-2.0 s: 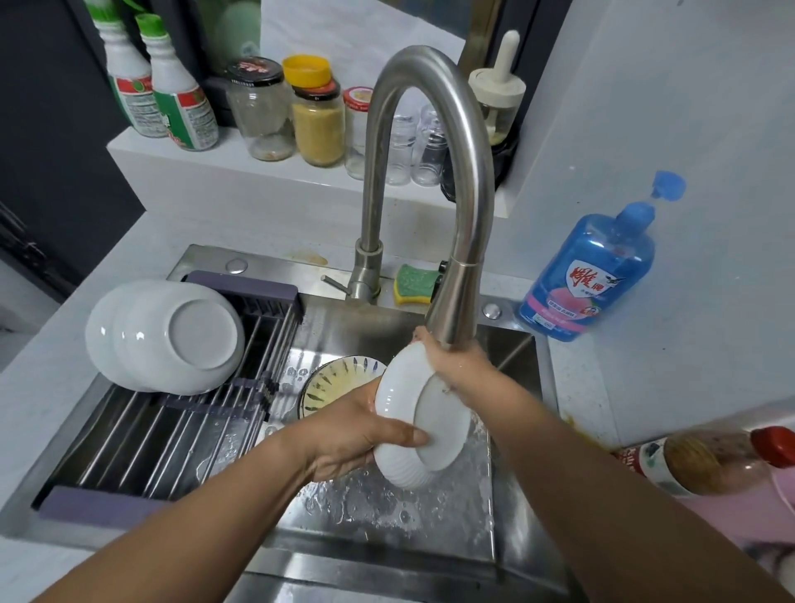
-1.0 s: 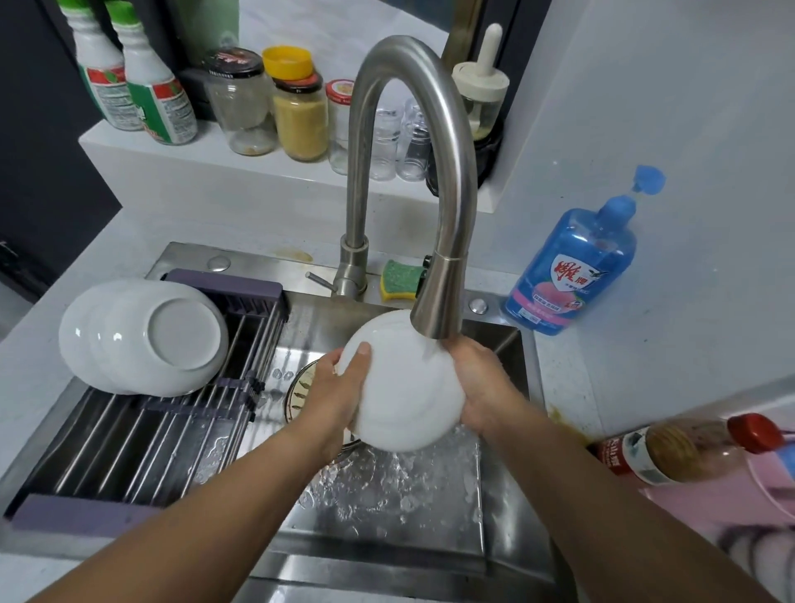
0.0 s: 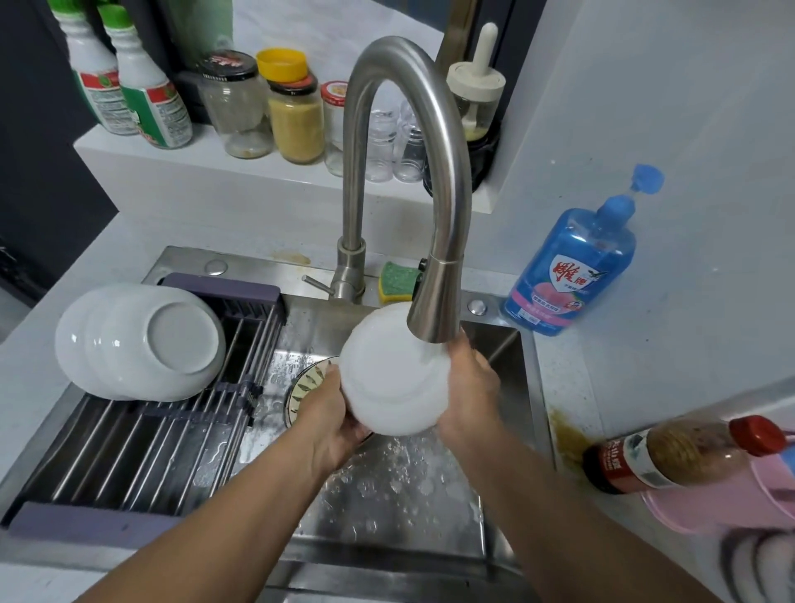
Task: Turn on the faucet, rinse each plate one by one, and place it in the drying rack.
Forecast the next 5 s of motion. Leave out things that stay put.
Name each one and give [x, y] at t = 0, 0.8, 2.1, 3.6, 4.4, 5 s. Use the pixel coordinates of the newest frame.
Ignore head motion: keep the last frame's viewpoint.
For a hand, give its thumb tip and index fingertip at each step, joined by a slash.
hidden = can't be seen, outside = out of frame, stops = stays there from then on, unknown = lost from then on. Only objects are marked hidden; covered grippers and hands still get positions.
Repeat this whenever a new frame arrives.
white ribbed plate with dark rim: [395, 370] [390, 396] [381, 370] [280, 350] [175, 338] [177, 350]
left hand: [348, 362]/[367, 369] [363, 364]/[373, 378] [342, 376]/[335, 348] [217, 364]/[224, 350] [157, 399]/[150, 394] [171, 406]/[162, 404]
right hand: [442, 324]/[433, 347] [398, 444]/[398, 425] [431, 381]/[425, 394] [315, 351]/[323, 339] [187, 301]/[191, 275] [193, 325]/[189, 290]

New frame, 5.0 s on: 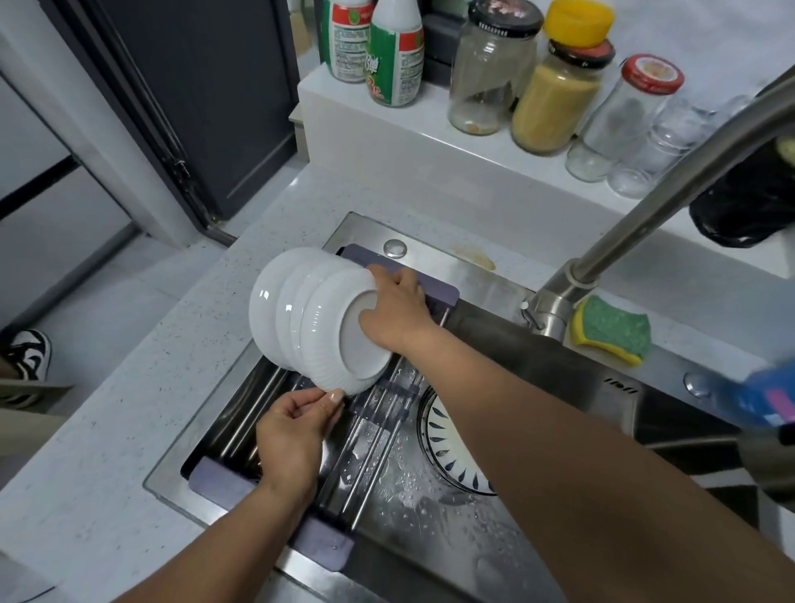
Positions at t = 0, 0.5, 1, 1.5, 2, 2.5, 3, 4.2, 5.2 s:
white plate with blue petal pattern: [455, 445] [455, 445] [469, 427] [469, 426] [466, 426] [467, 429] [465, 429] [477, 443] [473, 440]
left hand: [338, 397]/[329, 391] [375, 379]/[361, 383] [451, 460]/[452, 475] [452, 479]/[454, 485] [461, 464]/[447, 466] [445, 473]/[448, 476] [447, 465]/[427, 441] [460, 479]/[445, 452] [445, 476]/[449, 438]
right hand: [370, 312]/[370, 270] [415, 332]/[413, 297] [533, 438]/[538, 431] [529, 476]/[530, 475] [515, 472]/[516, 460] [537, 475]/[525, 469] [546, 450]/[541, 438] [546, 477]/[537, 446] [553, 449]/[558, 439]

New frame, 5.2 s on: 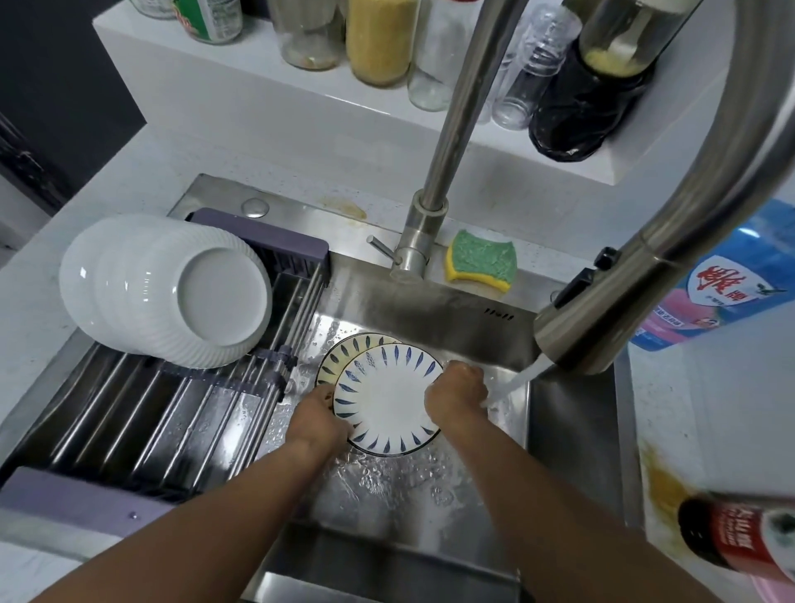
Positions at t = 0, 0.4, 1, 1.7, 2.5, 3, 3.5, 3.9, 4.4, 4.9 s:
white plate with blue petal pattern: [388, 399] [387, 399] [405, 374] [405, 374] [420, 375] [445, 377] [451, 375] [456, 399] [453, 398] [440, 395]
plain white plate with dark rim: hidden hidden hidden hidden [424, 412] [412, 414] [376, 385] stops
left hand: [345, 436]/[347, 397] [343, 427]/[338, 394] [424, 422]/[439, 407] [400, 420]/[424, 395] [398, 392]/[398, 386] [396, 365]/[395, 370] [434, 396]/[427, 390] [415, 402]/[419, 395] [421, 385]/[414, 394] [408, 373]/[431, 390]
right hand: [443, 386]/[451, 376] [433, 388]/[439, 389] [436, 383]/[428, 389] [431, 405]/[419, 401] [452, 401]/[441, 404] [452, 394]/[444, 405] [486, 383]/[471, 394] [507, 389]/[491, 372] [522, 371]/[514, 379] [474, 381]/[473, 372]

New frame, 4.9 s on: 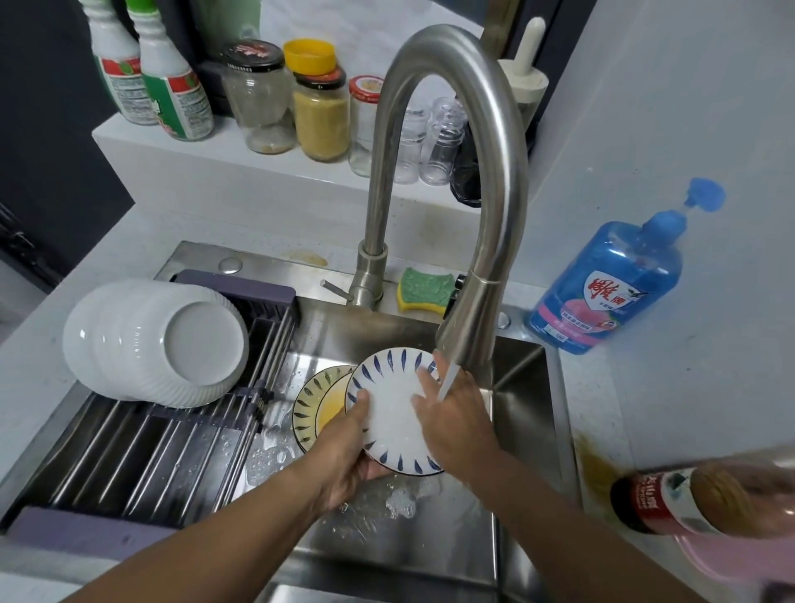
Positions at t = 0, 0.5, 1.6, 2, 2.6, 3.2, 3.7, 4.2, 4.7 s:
white plate with blue petal pattern: [396, 409] [400, 405] [408, 421] [406, 406] [409, 395] [405, 443] [391, 410] [412, 403] [398, 398]
left hand: [364, 392]/[387, 406] [356, 369]/[380, 394] [378, 401]/[386, 393] [391, 354]/[366, 367] [422, 443]/[415, 409] [409, 449]/[418, 413] [375, 411]/[374, 387] [395, 360]/[371, 339] [389, 417]/[392, 392]
right hand: [423, 394]/[426, 387] [421, 451]/[413, 438] [444, 367]/[439, 378] [446, 371]/[438, 387] [460, 371]/[439, 391] [398, 333]/[392, 355] [426, 377]/[424, 392] [448, 362]/[439, 386] [451, 359]/[430, 389]

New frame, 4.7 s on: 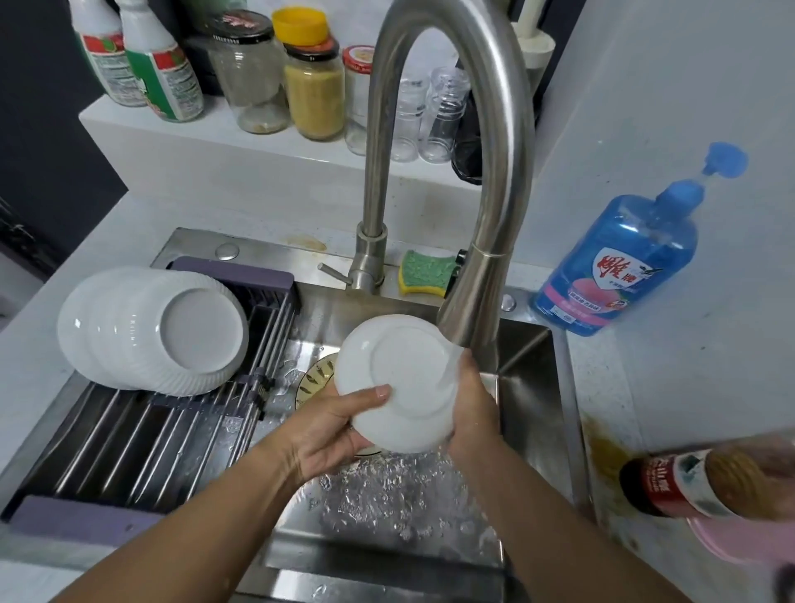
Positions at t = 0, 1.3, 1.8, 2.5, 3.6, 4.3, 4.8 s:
white plate with blue petal pattern: [400, 383] [406, 381] [400, 400] [394, 406] [427, 392] [415, 409] [426, 403]
left hand: [391, 402]/[394, 377] [327, 341]/[356, 360] [335, 350]/[363, 398] [356, 373]/[385, 392] [363, 361]/[411, 397] [360, 362]/[385, 403] [374, 376]/[383, 377]
right hand: [454, 342]/[433, 373] [478, 355]/[454, 377] [413, 395]/[414, 376] [412, 410]/[420, 383] [355, 427]/[356, 380] [350, 430]/[347, 386] [435, 376]/[435, 369]

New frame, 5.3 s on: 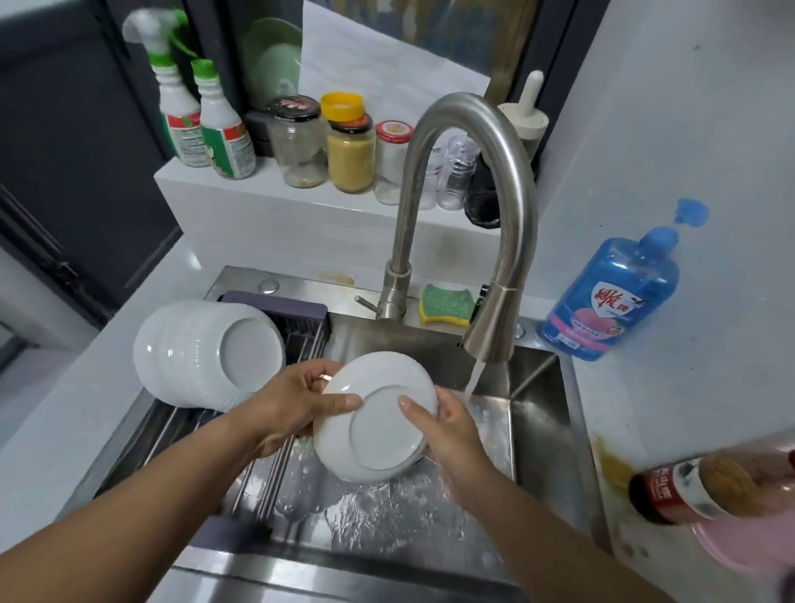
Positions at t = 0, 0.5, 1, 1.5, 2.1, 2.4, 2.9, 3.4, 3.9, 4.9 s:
white plate with blue petal pattern: [375, 416] [289, 360] [250, 345] [252, 358] stops
plain white plate with dark rim: [380, 431] [380, 431] [380, 431] [380, 431] [380, 431] [380, 431] [391, 422] [400, 426] [421, 411] [439, 412]
left hand: [358, 404]/[354, 384] [261, 385]/[244, 371] [226, 385]/[204, 384] [238, 396]/[222, 400] [228, 388]/[202, 407] [255, 386]/[235, 399] [364, 450]/[361, 454] [376, 458]/[371, 462] [385, 448]/[376, 417] [386, 394]/[396, 384]
right hand: [398, 404]/[412, 392] [327, 345]/[325, 307] [271, 317]/[250, 288] [268, 329]/[244, 304] [254, 325]/[238, 300] [304, 352]/[294, 325] [420, 399]/[422, 394] [445, 417]/[442, 417] [465, 393]/[466, 387] [490, 419]/[488, 412]

